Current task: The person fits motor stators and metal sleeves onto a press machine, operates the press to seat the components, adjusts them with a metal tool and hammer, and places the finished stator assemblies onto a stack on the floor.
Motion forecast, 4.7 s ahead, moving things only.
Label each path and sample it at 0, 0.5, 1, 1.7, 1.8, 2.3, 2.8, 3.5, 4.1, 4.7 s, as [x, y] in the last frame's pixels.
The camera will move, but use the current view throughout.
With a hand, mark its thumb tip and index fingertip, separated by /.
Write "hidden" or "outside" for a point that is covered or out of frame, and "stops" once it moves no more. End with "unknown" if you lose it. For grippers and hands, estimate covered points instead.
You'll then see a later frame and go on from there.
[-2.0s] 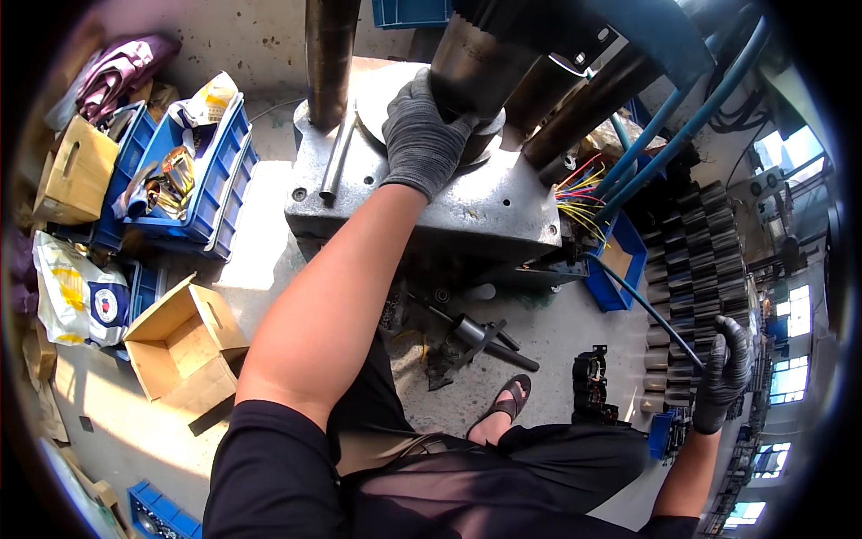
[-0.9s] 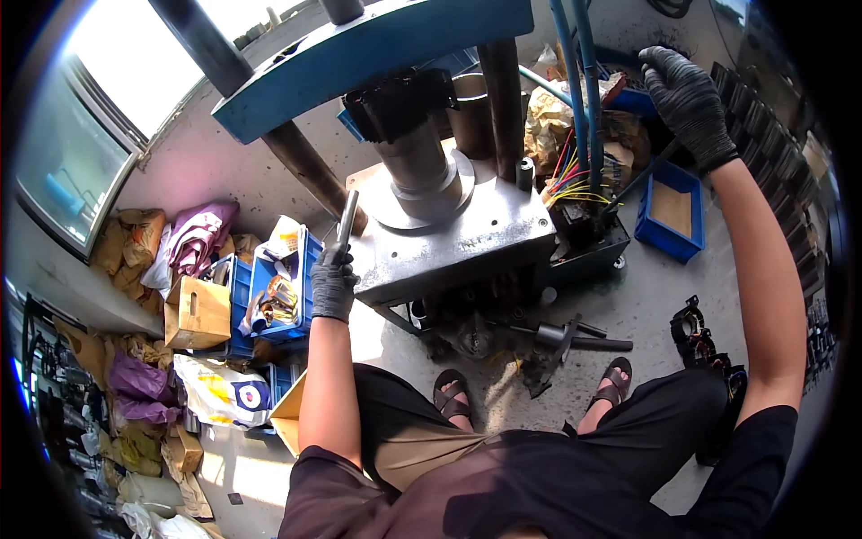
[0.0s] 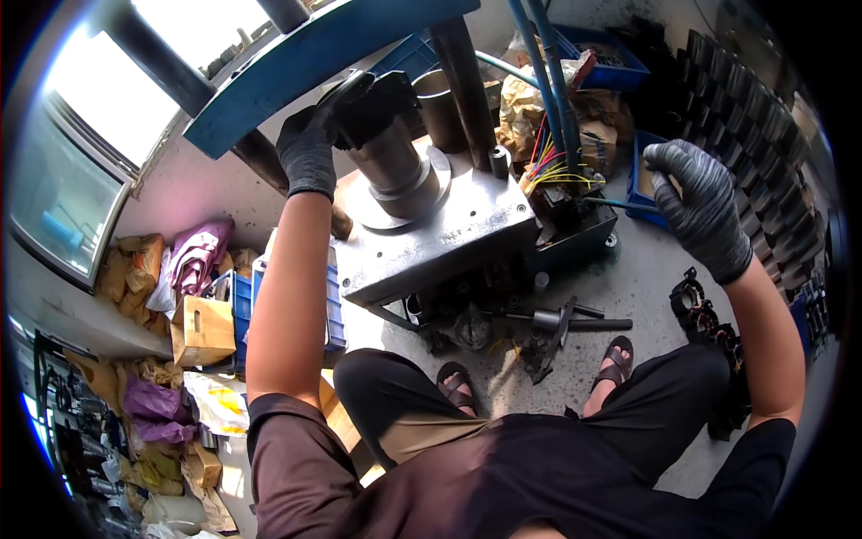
short steel rod: [342, 94] [309, 151] [351, 219] [355, 226] stops
wooden-handled hammer: [590, 325] [590, 325] [590, 325] [590, 325] [590, 325] [590, 325] [595, 324] [606, 333] [572, 342] [375, 271]
blue press lever with ball knob: [633, 206] [625, 220] [634, 224] [645, 229] [643, 232] [628, 220] [644, 235] [632, 222] [644, 229] [644, 229]
left hand: [329, 107]/[325, 110] [289, 189]/[291, 186] [348, 233]/[336, 237] [503, 309]/[496, 305] [500, 318]/[492, 317] [535, 316]/[524, 320] [580, 336]/[583, 329] [587, 340]/[589, 335] [575, 358]/[573, 347] [407, 278]/[388, 251]
right hand: [659, 169]/[650, 151] [639, 238]/[634, 219] [656, 218]/[646, 192] [687, 264]/[673, 237] [681, 263]/[668, 234] [684, 278]/[675, 239] [707, 275]/[705, 254] [682, 293]/[675, 252] [695, 357]/[699, 319] [588, 338]/[586, 323]

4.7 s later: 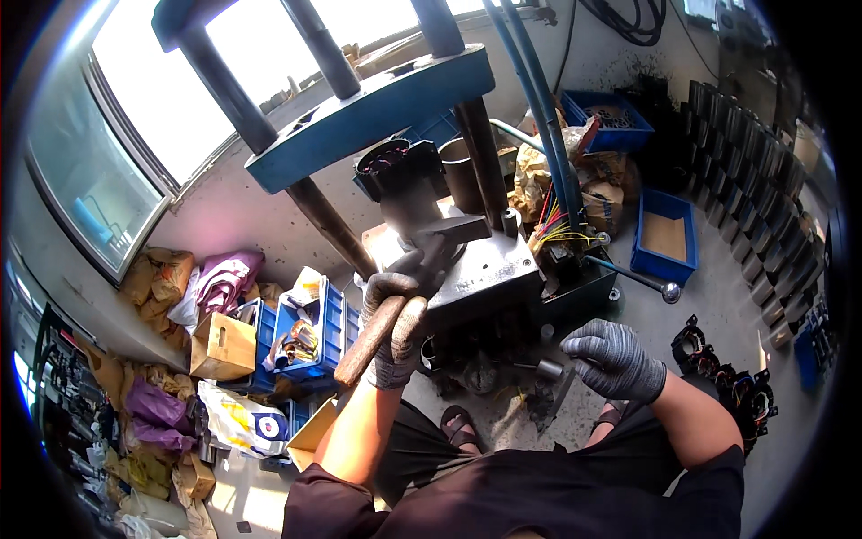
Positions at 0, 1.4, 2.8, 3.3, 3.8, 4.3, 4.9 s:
wooden-handled hammer: [404, 290] [390, 210] [370, 183] [372, 189] [398, 279] [480, 364] [437, 194]
left hand: [425, 303]/[413, 283] [373, 199]/[387, 203] [373, 193]/[379, 194] [389, 197]/[392, 198] [407, 352]/[427, 311] [422, 355]/[472, 358] [490, 264]/[494, 234]
right hand: [573, 363]/[570, 349] [560, 389]/[553, 375] [566, 390]/[555, 375] [559, 387]/[551, 375] [584, 295]/[562, 295] [588, 328]/[563, 325] [515, 217]/[495, 226]

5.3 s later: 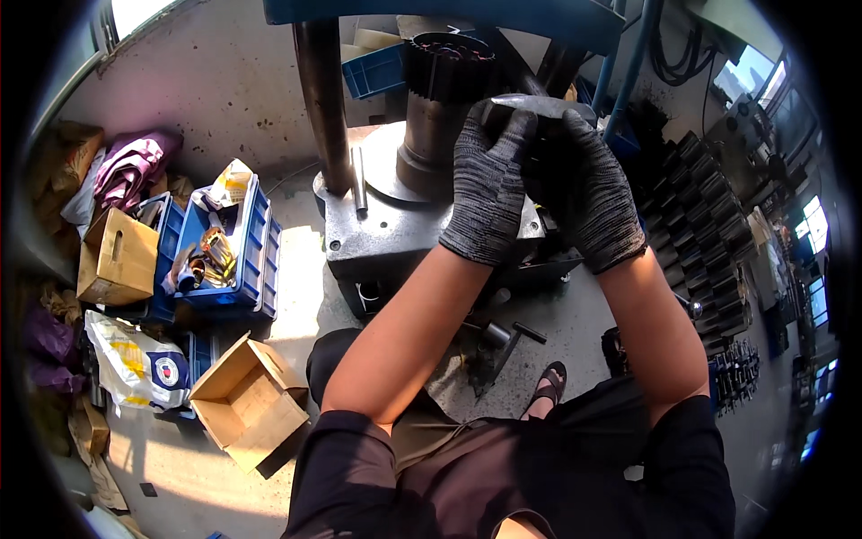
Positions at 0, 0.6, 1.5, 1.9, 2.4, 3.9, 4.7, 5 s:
wooden-handled hammer: [519, 78] [456, 73] [462, 58] [465, 61] [470, 74] stops
blue press lever with ball knob: [638, 272] [604, 257] [614, 289] [612, 289] [613, 288] [618, 285] stops
left hand: [529, 115]/[524, 103] [440, 73]/[453, 73] [434, 77]/[435, 75] [450, 78]/[435, 76] [450, 79]/[439, 78] [431, 78]/[428, 81] stops
right hand: [578, 125]/[542, 123] [625, 291]/[628, 273] [639, 368]/[637, 359] [634, 368]/[636, 360] [637, 366]/[637, 358] [647, 357]/[639, 345] stops

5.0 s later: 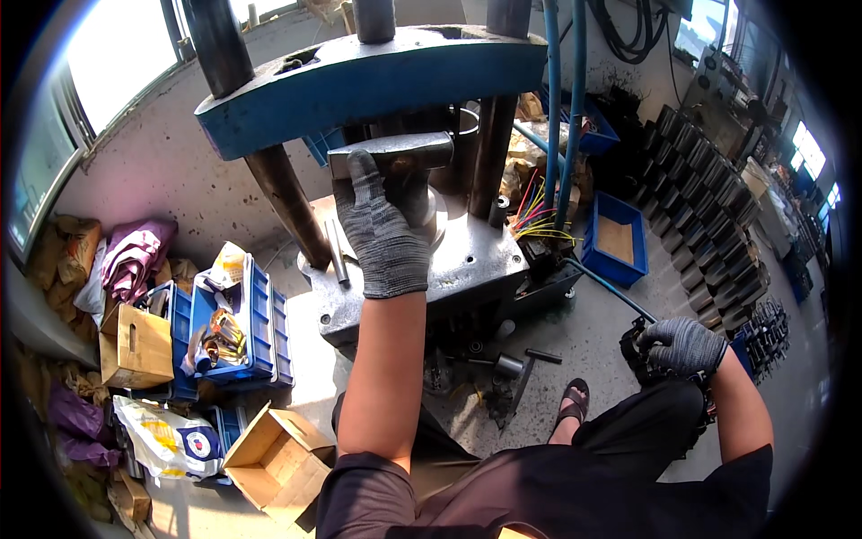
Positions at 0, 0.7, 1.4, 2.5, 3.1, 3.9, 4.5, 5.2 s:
wooden-handled hammer: [391, 137] [391, 140] [390, 142] [390, 143] [390, 140] [439, 146] [584, 262] [611, 316]
blue press lever with ball knob: [614, 291] [615, 293] [612, 290] [613, 293] [617, 228] [618, 229] [645, 284] [645, 284]
left hand: [356, 154]/[358, 151] [360, 156]/[361, 155] [359, 159]/[359, 156] [355, 159]/[361, 158] [382, 158]/[389, 153] [421, 179]/[410, 166] [546, 348]/[545, 348] [540, 384]/[572, 366]
right hand: [654, 358]/[643, 349] [653, 359]/[643, 349] [654, 361]/[643, 349] [654, 356]/[644, 347] [653, 150]/[650, 136] [647, 154]/[644, 142] [633, 338]/[633, 288] [622, 307]/[603, 300]

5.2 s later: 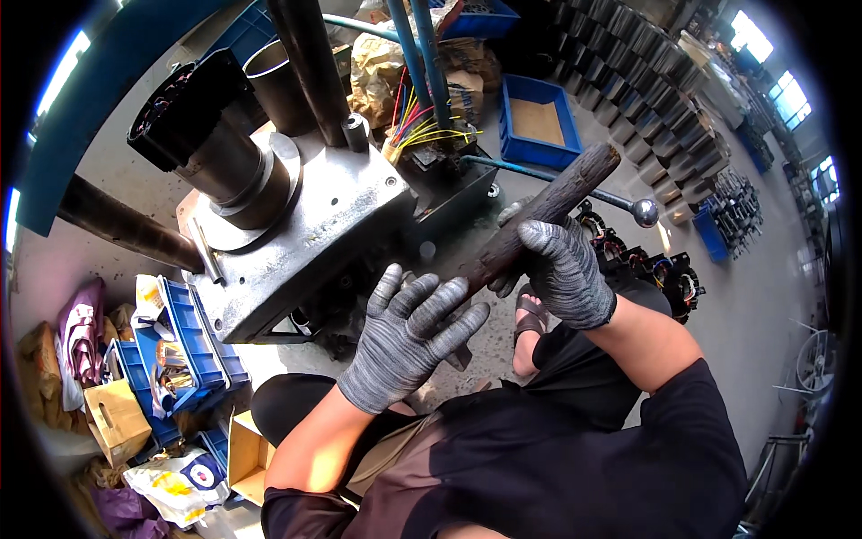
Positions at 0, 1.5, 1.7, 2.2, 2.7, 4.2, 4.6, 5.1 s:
wooden-handled hammer: [519, 236] [483, 266] [478, 266] [461, 287] [460, 299] [481, 270] stops
blue press lever with ball knob: [552, 178] [552, 178] [552, 178] [552, 178] [552, 178] [533, 167] [493, 103] [492, 108]
left hand: [447, 339]/[478, 313] [466, 286]/[460, 277] [464, 285]/[458, 281] [451, 271]/[438, 248] [433, 275]/[431, 266] [386, 265]/[379, 252] [369, 255]/[368, 244] [428, 265]/[425, 251]
right hand: [527, 224]/[504, 213] [477, 259]/[470, 264] [474, 259]/[469, 266] [453, 294]/[452, 284] [454, 306]/[454, 300] [597, 178]/[597, 160] [489, 5]/outside [491, 15]/outside

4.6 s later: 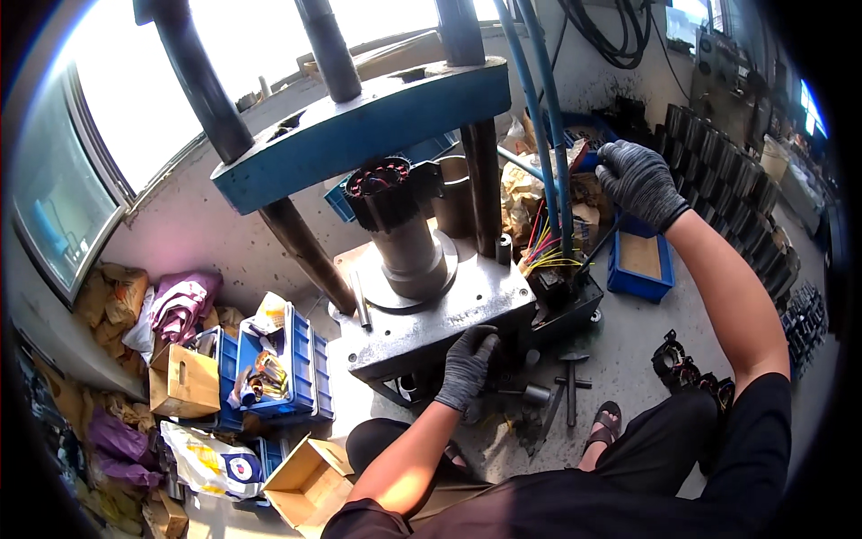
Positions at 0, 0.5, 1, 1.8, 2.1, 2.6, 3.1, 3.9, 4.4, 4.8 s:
blue press lever with ball knob: [602, 243] [603, 245] [610, 271] hidden hidden hidden [639, 302] stops
black finned stator with metal sleeve: [396, 218] [396, 218] [396, 218] [397, 220] [407, 222] [473, 271] [488, 315] [501, 318] [504, 328] [487, 312]
left hand: [495, 340]/[495, 333] [537, 356]/[537, 346] [539, 346]/[539, 339] [440, 271]/[461, 268] [426, 273]/[455, 271] [429, 290]/[438, 283] [424, 280]/[446, 276] [484, 249]/[465, 253] [474, 256]/[461, 252] [448, 241]/[441, 249]
right hand: [604, 169]/[608, 156] [605, 177]/[614, 159] [646, 252]/[643, 231] [408, 217]/[392, 192] [402, 239]/[400, 214] [491, 271]/[494, 256] [530, 325]/[523, 323] [526, 325]/[525, 318] [529, 334]/[529, 329] [544, 308]/[526, 302]

